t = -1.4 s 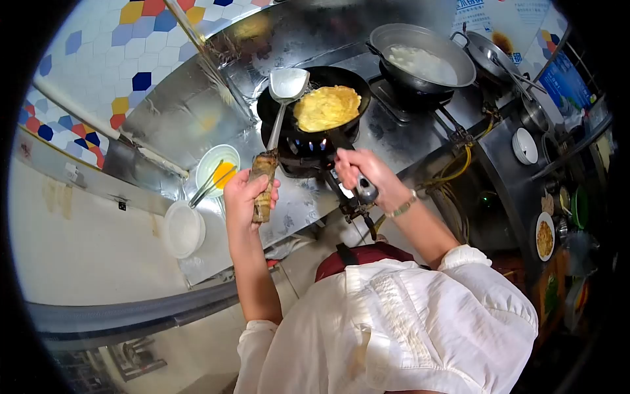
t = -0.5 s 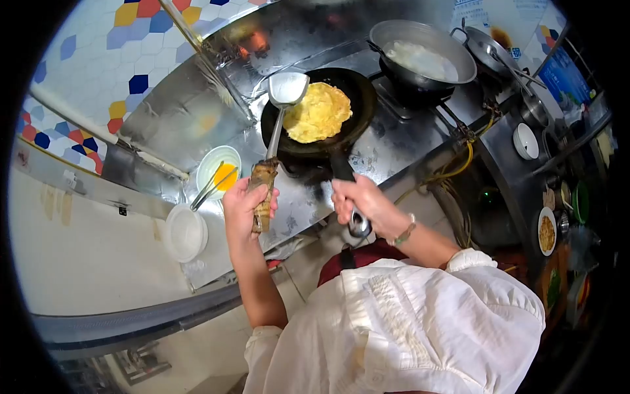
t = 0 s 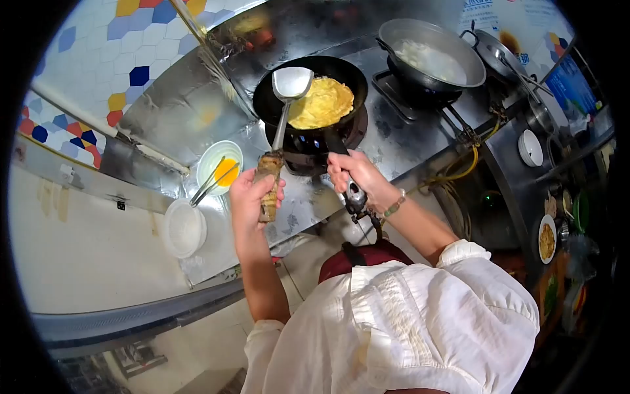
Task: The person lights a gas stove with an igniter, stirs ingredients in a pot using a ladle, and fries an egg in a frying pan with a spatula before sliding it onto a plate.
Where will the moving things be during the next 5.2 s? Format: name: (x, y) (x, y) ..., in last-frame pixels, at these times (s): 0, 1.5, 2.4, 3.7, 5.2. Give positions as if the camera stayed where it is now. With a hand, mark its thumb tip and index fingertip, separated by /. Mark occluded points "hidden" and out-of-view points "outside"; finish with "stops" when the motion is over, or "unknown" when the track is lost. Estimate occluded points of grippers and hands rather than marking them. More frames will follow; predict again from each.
black frying pan: (311, 97) (325, 106) (323, 109) (329, 105) (310, 91)
metal spatula with wooden handle: (281, 130) (306, 115) (309, 118) (313, 117) (272, 127)
round yellow omelette: (320, 102) (318, 120) (318, 120) (318, 120) (311, 104)
left hand: (271, 175)/(273, 169) (299, 154)/(294, 130) (299, 148)/(297, 126) (314, 148)/(304, 133) (276, 191)/(265, 164)
right hand: (332, 158)/(345, 172) (350, 176)/(356, 181) (352, 174)/(351, 179) (367, 164)/(353, 176) (341, 159)/(351, 168)

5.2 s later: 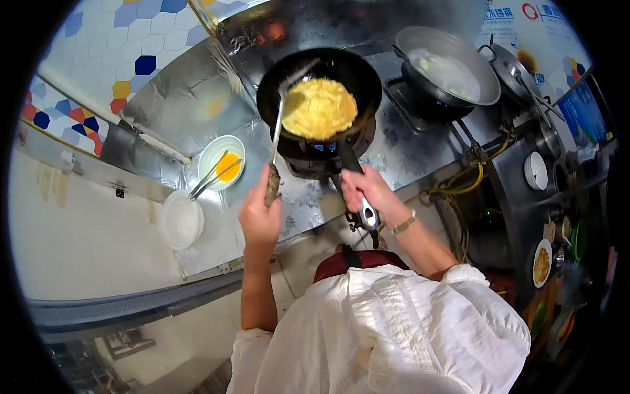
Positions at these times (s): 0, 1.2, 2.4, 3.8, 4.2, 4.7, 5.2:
black frying pan: (319, 97) (315, 101) (322, 119) stops
metal spatula with wooden handle: (277, 133) (272, 132) (300, 123) (309, 126) (319, 136) (316, 146) (316, 146)
round yellow omelette: (319, 108) (316, 108) (317, 124) stops
left hand: (276, 199)/(266, 170) (273, 200)/(260, 172) (274, 151)/(289, 132) (300, 160)/(302, 139) (306, 175)/(309, 148) (289, 213)/(292, 217) (352, 225)/(354, 231)
right hand: (344, 172)/(353, 182) (333, 172)/(338, 184) (366, 180)/(346, 190) (383, 179)/(362, 189) (386, 182)/(366, 195) (397, 197)/(381, 211) (426, 237)/(424, 247)

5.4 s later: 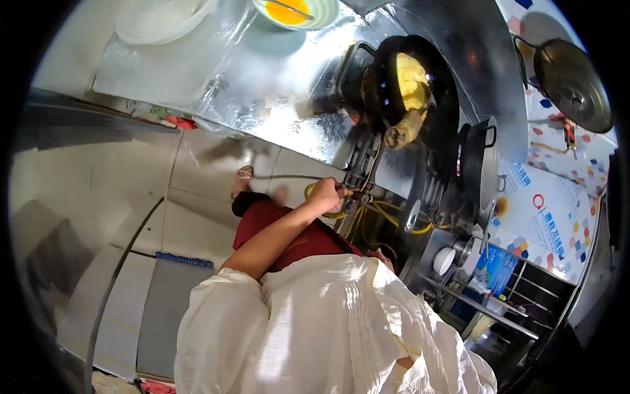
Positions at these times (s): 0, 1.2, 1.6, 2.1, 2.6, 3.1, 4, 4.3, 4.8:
long steel ladle: (485, 227) (485, 227) (485, 227) (485, 227) (485, 227) (486, 227) (503, 230) (499, 215) (487, 214)
left hand: (346, 190)/(339, 194) (318, 178)/(313, 185) (317, 207)/(314, 212) (368, 234)/(362, 231) (408, 218)/(403, 219) (398, 207)/(392, 207) (392, 219)/(385, 217) stops
right hand: (378, 247)/(367, 252) (446, 221)/(435, 214) (526, 316)/(538, 316) (514, 318)/(522, 316) (515, 310)/(521, 304) (485, 246)/(481, 247) (496, 246)/(494, 240) (499, 250)/(497, 240) (494, 249)/(492, 238)

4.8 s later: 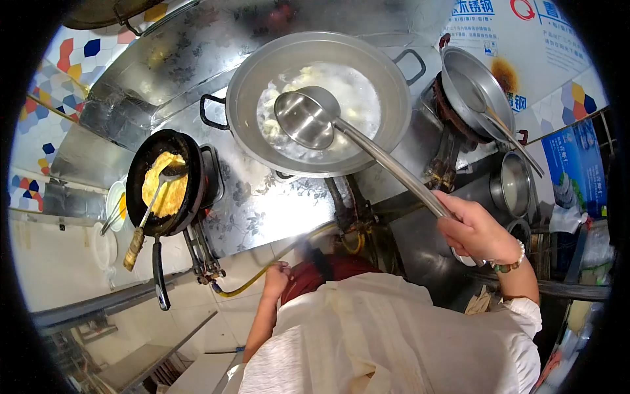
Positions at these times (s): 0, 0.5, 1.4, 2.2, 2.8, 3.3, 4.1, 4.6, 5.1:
long steel ladle: (384, 160) (370, 151) (318, 108) (376, 155) (422, 122) (351, 112) (411, 141) (520, 134) (493, 94)
left hand: (287, 269)/(289, 266) (282, 268)/(284, 267) (275, 269)/(277, 270) (273, 275)/(276, 274) (277, 274)/(279, 274) (276, 280)/(279, 279) (276, 275)/(279, 274) (287, 273)/(287, 273) (288, 280)/(285, 278)
right hand: (443, 224)/(427, 198) (436, 200)/(420, 196) (338, 129)/(342, 141) (432, 209)/(417, 202) (473, 179)/(456, 173) (385, 147)/(387, 157) (484, 196)/(463, 196) (521, 183)/(521, 168) (500, 164)/(503, 139)

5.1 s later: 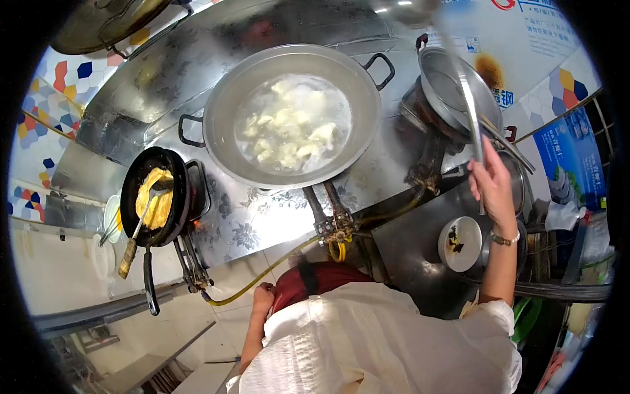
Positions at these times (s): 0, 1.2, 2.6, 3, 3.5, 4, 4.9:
metal spatula with wooden handle: (139, 227) (139, 227) (139, 227) (139, 227) (139, 227) (139, 227) (131, 240)
long steel ladle: (465, 89) (352, 156) (413, 99) (473, 116) (469, 122) (471, 123) (408, 181)
left hand: (274, 289)/(272, 287) (266, 282)/(268, 281) (277, 279)/(273, 277) (300, 237)/(304, 242) (319, 237)/(322, 240) (317, 237)/(320, 242) (118, 264)/(110, 253)
right hand: (475, 163)/(478, 136) (432, 202)/(418, 174) (429, 189)/(433, 158) (476, 150)/(471, 142) (484, 141)/(477, 145) (490, 149)/(477, 146) (282, 245)/(277, 244)

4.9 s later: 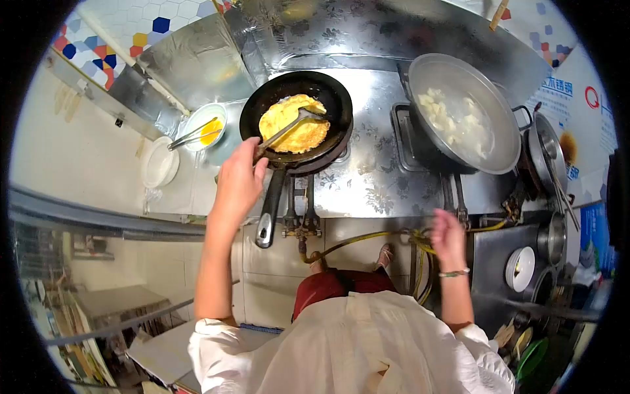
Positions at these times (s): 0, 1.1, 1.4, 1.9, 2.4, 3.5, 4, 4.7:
black frying pan: (296, 118) (298, 117) (296, 111) (296, 120) (299, 123) (311, 122) (322, 113) (319, 121)
metal spatula with wooden handle: (264, 147) (266, 152) (230, 119) (237, 116) (218, 79) (247, 114) (234, 162) (273, 174)
round yellow omelette: (294, 124) (295, 124) (291, 115) (289, 134) (294, 137) (316, 115) (328, 122) (321, 123)
left hand: (264, 159)/(259, 141) (250, 195)/(246, 179) (211, 176)/(209, 158) (200, 167)/(195, 153) (171, 76)/(177, 69) (201, 128)/(214, 116) (192, 201)/(210, 167) (240, 219)/(249, 209)
right hand: (444, 212)/(439, 211) (260, 195)/(265, 200) (251, 206)/(259, 211) (250, 232)/(259, 239) (268, 235)/(278, 244) (335, 239)/(349, 252) (339, 245)/(349, 259) (355, 261)/(362, 263)

